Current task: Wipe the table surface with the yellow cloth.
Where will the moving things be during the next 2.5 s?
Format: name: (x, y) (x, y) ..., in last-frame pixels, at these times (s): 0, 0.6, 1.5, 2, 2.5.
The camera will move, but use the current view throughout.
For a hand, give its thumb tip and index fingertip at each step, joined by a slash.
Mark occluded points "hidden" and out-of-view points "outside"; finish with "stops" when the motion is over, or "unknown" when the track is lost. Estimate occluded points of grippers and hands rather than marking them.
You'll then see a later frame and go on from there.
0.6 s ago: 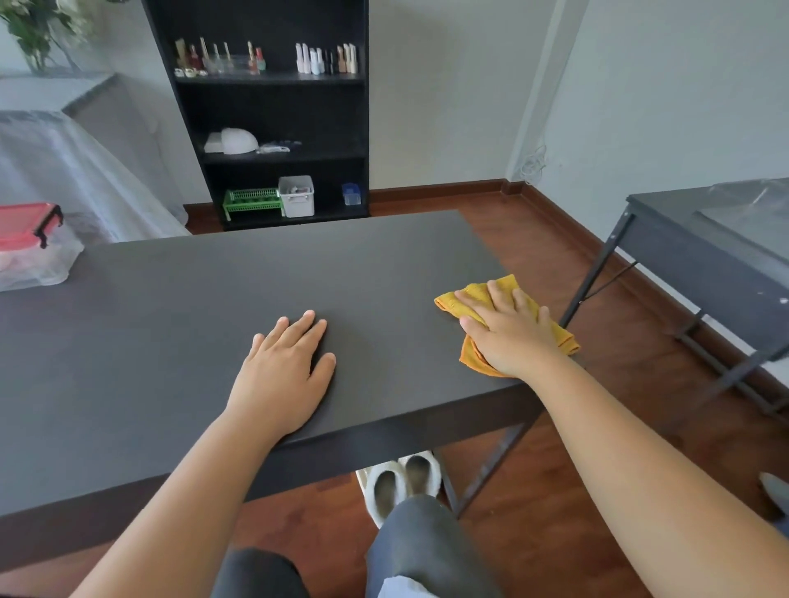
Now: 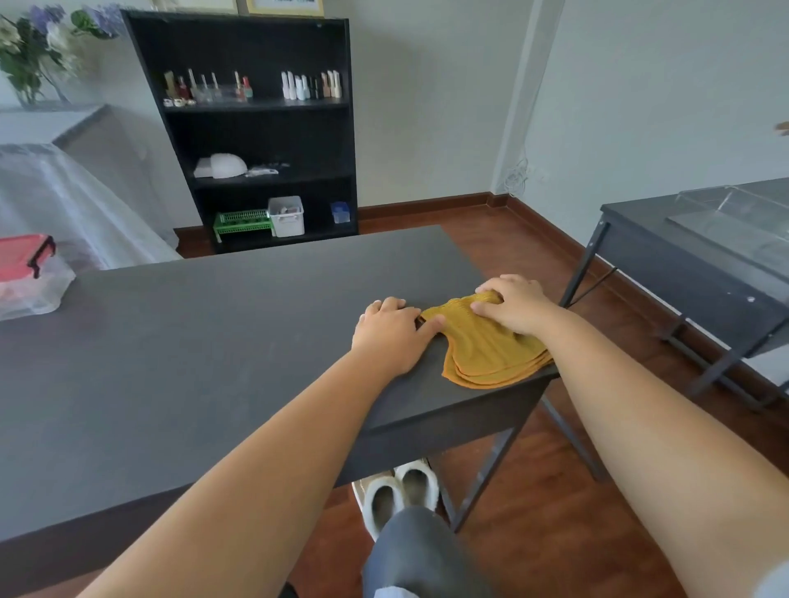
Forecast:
yellow cloth: (487, 340) (484, 272) (321, 391) (318, 391) (409, 352)
left hand: (440, 317)/(421, 316) (439, 255)/(442, 244) (259, 343)/(257, 341) (217, 375)/(220, 353) (230, 381)/(232, 362)
right hand: (473, 305)/(476, 295) (519, 253)/(523, 225) (354, 326)/(362, 306) (242, 386)/(262, 344) (350, 345)/(353, 312)

